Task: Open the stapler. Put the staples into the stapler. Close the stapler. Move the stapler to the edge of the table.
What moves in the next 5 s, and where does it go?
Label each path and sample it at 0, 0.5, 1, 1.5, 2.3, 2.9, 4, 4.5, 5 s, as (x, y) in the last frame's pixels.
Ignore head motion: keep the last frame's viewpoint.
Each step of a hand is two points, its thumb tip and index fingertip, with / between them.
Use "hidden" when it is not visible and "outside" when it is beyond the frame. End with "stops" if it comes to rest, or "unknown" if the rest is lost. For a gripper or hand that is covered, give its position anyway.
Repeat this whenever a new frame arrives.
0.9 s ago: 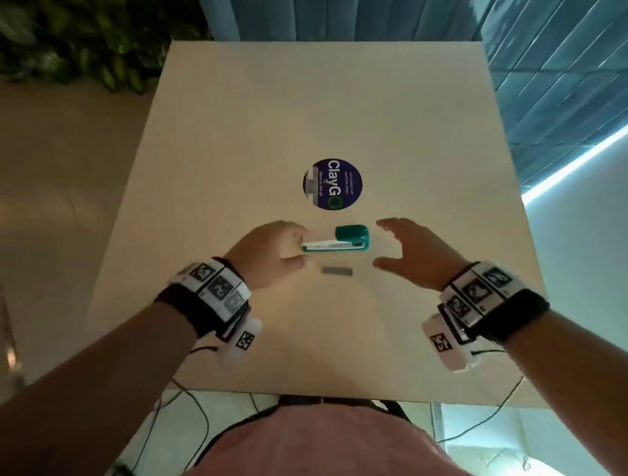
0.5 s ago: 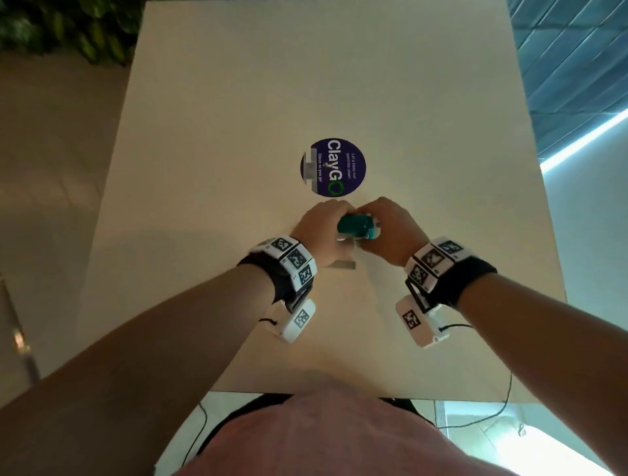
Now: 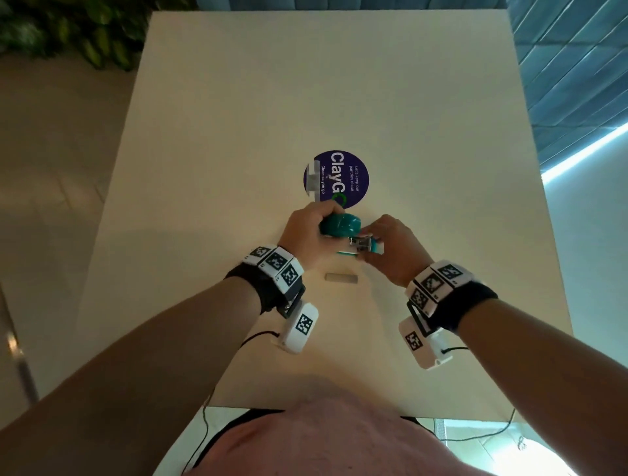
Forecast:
teal and white stapler: (345, 237) (327, 237) (312, 241) (309, 243) (310, 242) (309, 243) (313, 240) (347, 239) (339, 242)
silver strip of staples: (341, 278) (341, 278) (341, 278) (341, 278) (353, 241) (348, 244) hidden hidden hidden
left hand: (345, 240)/(344, 222) (305, 226)/(307, 216) (275, 238)/(256, 227) (328, 249)/(327, 233) (326, 246)/(327, 233) (326, 247)/(327, 233) (263, 238)/(261, 214) (354, 252)/(359, 218) (333, 252)/(336, 231)
right hand: (358, 256)/(357, 236) (357, 255)/(355, 236) (359, 257)/(352, 240) (337, 276)/(338, 258) (344, 246)/(346, 239) (339, 246)/(336, 239) (354, 255)/(351, 237) (356, 256)/(357, 237) (387, 307)/(387, 279)

